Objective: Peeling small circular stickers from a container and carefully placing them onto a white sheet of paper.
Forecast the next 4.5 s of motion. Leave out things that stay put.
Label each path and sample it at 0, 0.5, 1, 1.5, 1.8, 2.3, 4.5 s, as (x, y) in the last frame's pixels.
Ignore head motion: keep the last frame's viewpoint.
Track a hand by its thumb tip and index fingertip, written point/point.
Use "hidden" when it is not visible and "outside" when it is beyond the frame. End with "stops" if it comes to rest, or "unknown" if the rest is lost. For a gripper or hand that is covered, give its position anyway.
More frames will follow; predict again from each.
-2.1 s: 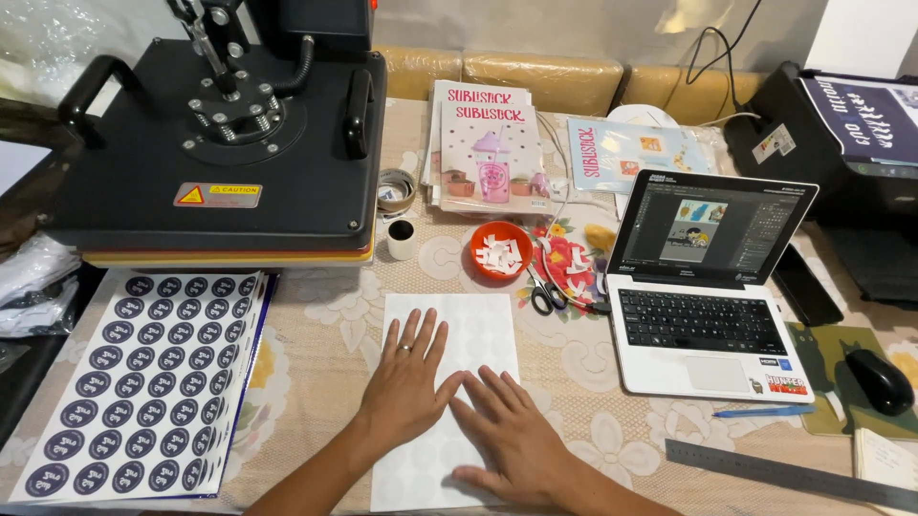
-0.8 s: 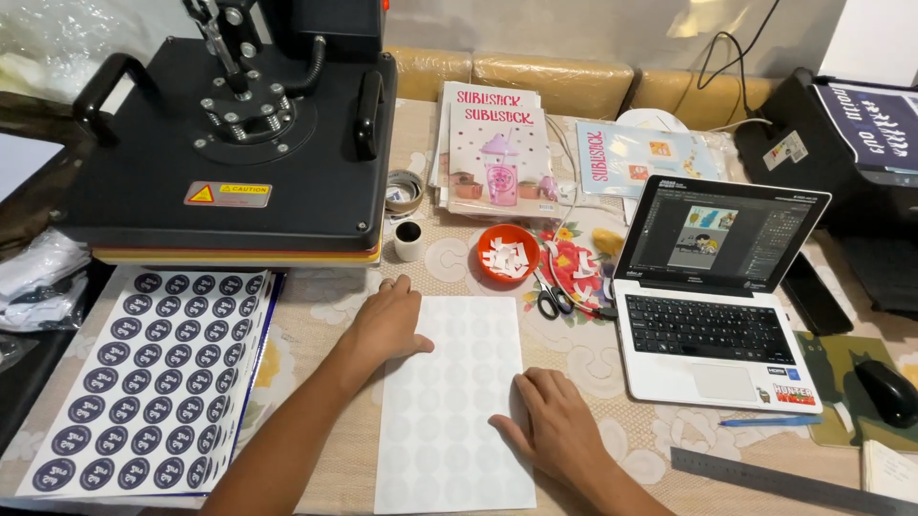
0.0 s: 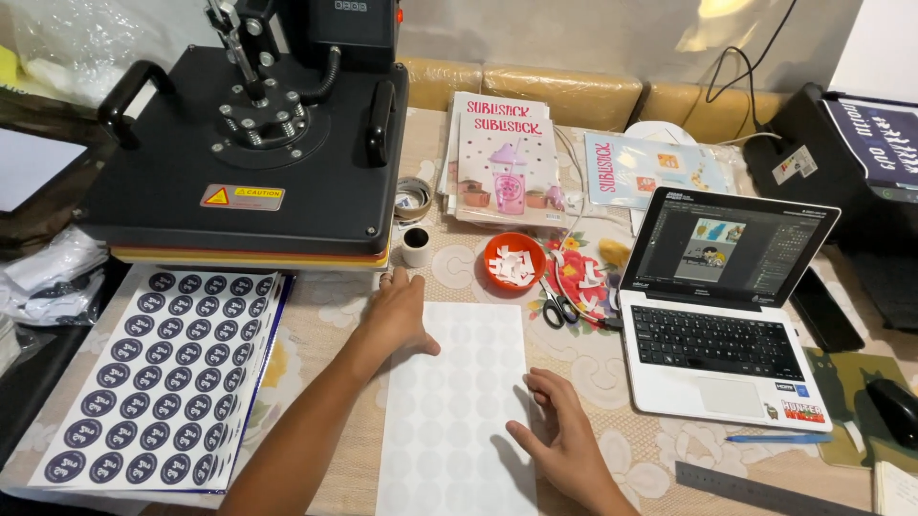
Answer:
left hand: (440, 355)/(418, 298) (429, 362)/(385, 324) (443, 342)/(417, 303) (447, 375)/(443, 309) (444, 366)/(446, 309) (422, 318)/(412, 286) outside
right hand: (511, 424)/(523, 379) (542, 394)/(535, 368) (516, 407)/(520, 370) (479, 364)/(476, 297) (485, 358)/(481, 303) (501, 332)/(497, 303) (473, 391)/(475, 373)

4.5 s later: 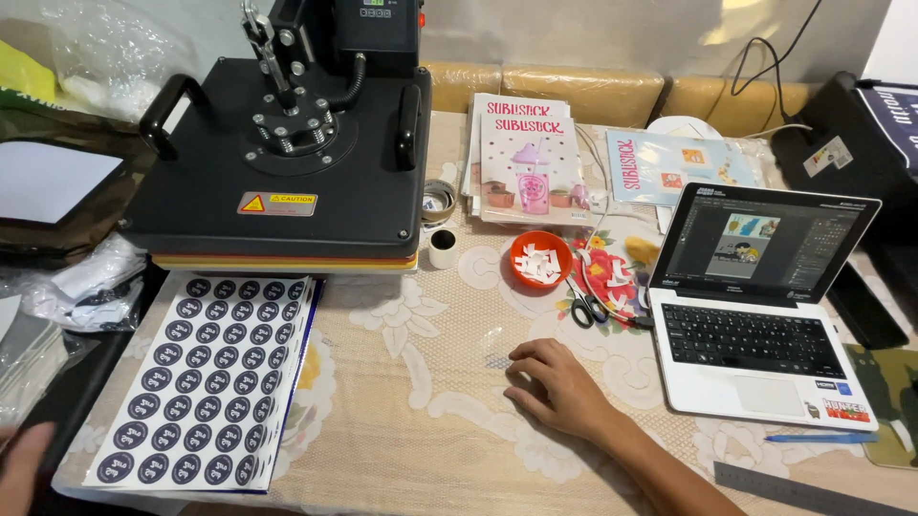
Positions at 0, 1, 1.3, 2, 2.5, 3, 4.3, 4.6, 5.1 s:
sheet printed with dark round logos, white back: (205, 377) (203, 373) (197, 373) (464, 408) (521, 397) (517, 396) stops
left hand: (50, 418)/(28, 424) (281, 403)/(251, 396) (275, 401)/(253, 405) (538, 447)/(533, 430) (476, 403)/(463, 361) (467, 397)/(458, 369) (492, 232)/(483, 230) (499, 245)/(487, 237) (502, 228)/(502, 229)
right hand: (507, 391)/(508, 373) (507, 391)/(508, 373) (507, 391)/(508, 374) (524, 388)/(513, 379) (565, 378)/(587, 332) (557, 242)/(556, 227) (537, 224)/(533, 211) (538, 221)/(537, 208) (549, 222)/(534, 215)

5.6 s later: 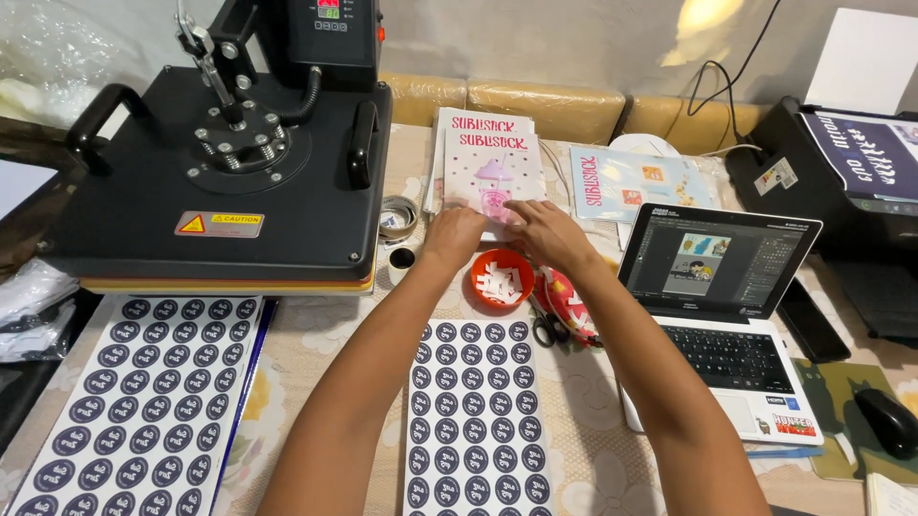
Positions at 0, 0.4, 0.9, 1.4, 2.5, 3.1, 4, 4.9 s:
white Sublistick sheet with gray watermarks: hidden hidden hidden hidden (494, 227) (493, 241) (503, 269) (512, 339)
pink Sublistick paper pack: (493, 176) (493, 176) (493, 177) (494, 179) (493, 177) (490, 179) (496, 201) (496, 201)
left hand: (473, 228)/(475, 237) (472, 229)/(476, 234) (483, 235)/(486, 238) (488, 241)/(492, 238) (487, 237)/(490, 240) (501, 265)/(504, 261) (441, 287)/(456, 285) (451, 232)/(444, 210)
right hand: (512, 242)/(503, 233) (512, 237)/(503, 228) (518, 241)/(514, 233) (536, 241)/(537, 238) (522, 236)/(526, 221) (533, 260)/(532, 243) (576, 297)/(562, 291) (627, 239)/(625, 242)

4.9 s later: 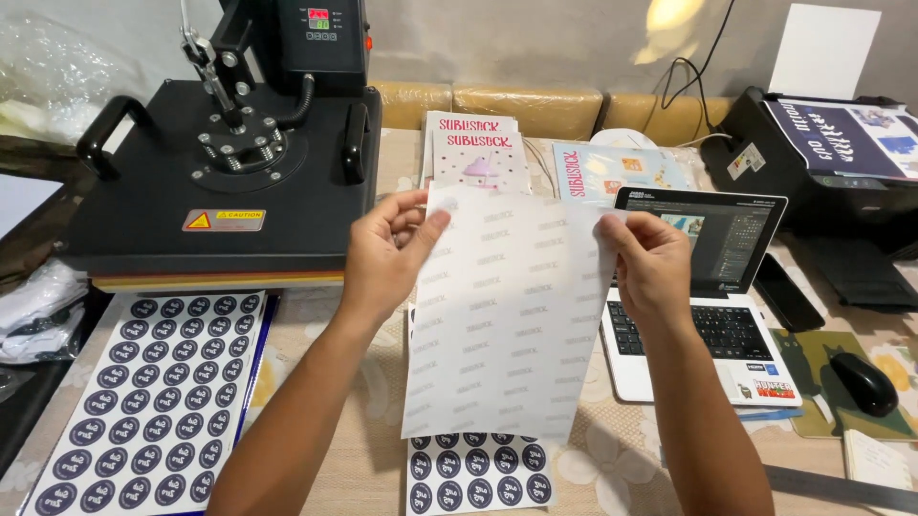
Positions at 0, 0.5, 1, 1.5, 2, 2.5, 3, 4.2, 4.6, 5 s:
white Sublistick sheet with gray watermarks: (505, 312) (518, 334) (495, 331) (549, 325) (584, 358) (459, 395) (471, 407) (486, 308) (487, 309) (484, 297)
left hand: (444, 213)/(436, 195) (463, 317)/(463, 297) (438, 271)/(452, 265) (502, 290)/(516, 266) (488, 346)/(494, 307) (412, 358)/(414, 344) (418, 370)/(407, 358) (416, 339)/(400, 316) (424, 331)/(426, 308) (425, 305)/(413, 301)
right hand: (606, 218)/(605, 220) (607, 236)/(593, 238) (579, 285)/(570, 282) (544, 303)/(547, 275) (535, 335)/(534, 319) (527, 368)/(536, 338) (525, 375)/(527, 347) (560, 327)/(560, 313) (562, 320)/(543, 307) (550, 320)/(544, 312)

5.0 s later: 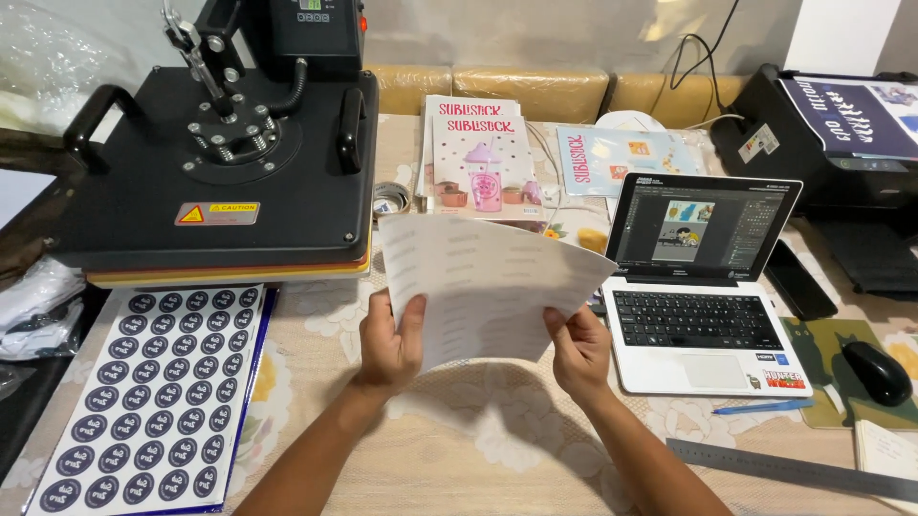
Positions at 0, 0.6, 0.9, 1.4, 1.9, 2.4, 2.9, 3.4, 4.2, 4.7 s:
sheet printed with dark round logos, white back: hidden hidden (484, 254) (516, 302) (515, 298) (520, 294) (532, 299) (498, 291) (639, 330) (511, 316)
white Sublistick sheet with gray watermarks: (485, 290) (537, 257) (514, 115) hidden hidden hidden hidden hidden (479, 318) (523, 254)
left hand: (423, 299)/(412, 294) (507, 315)/(471, 260) (500, 350)/(518, 321) (466, 334)/(473, 353) (460, 343)/(462, 344) (478, 330)/(483, 323) (443, 364)/(460, 307) (402, 336)/(406, 306) (414, 299)/(391, 332) (432, 297)/(418, 327)
right hand: (553, 311)/(547, 304) (582, 321)/(576, 315) (486, 375)/(482, 343) (560, 304)/(583, 255) (556, 308)/(582, 298) (571, 302)/(594, 285) (549, 284)/(551, 270) (561, 271)/(572, 239) (721, 313)/(725, 294) (429, 411)/(422, 403)

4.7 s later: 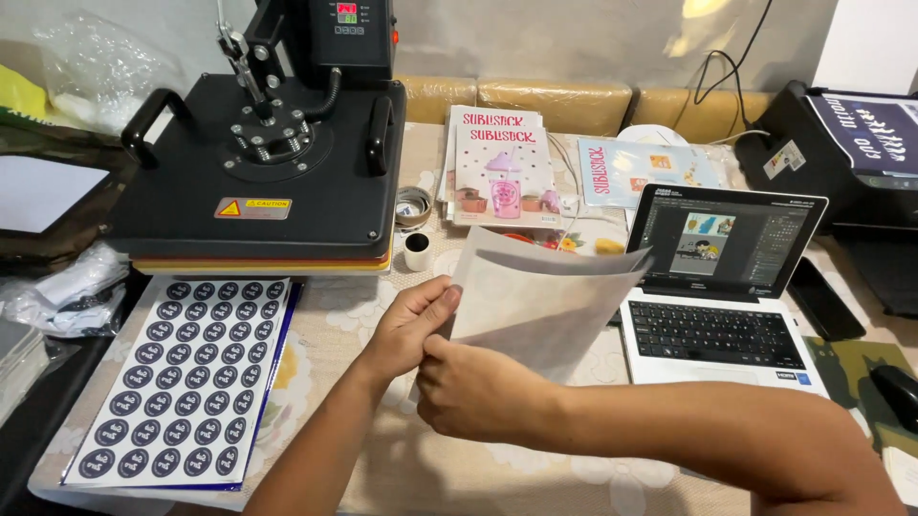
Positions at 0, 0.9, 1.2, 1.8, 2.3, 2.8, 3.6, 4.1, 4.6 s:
sheet printed with dark round logos, white back: (531, 315) (504, 312) (509, 305) (506, 308) (485, 365) (471, 401) stops
white Sublistick sheet with gray watermarks: (545, 254) (508, 260) hidden hidden hidden hidden hidden hidden hidden
left hand: (456, 291)/(441, 319) (453, 310)/(441, 298) (468, 323)/(442, 309) (447, 332)/(435, 328) (438, 334)/(441, 292) (442, 369)/(422, 351) (445, 338)/(425, 296) (443, 340)/(418, 296) (443, 339)/(423, 304)
right hand: (446, 402)/(440, 395) (547, 314)/(577, 277) (559, 307)/(588, 297) (534, 338)/(568, 319) (547, 365)/(559, 335) (513, 357)/(516, 335) (543, 276)/(538, 262) (533, 264)/(522, 258) (536, 264)/(536, 257)

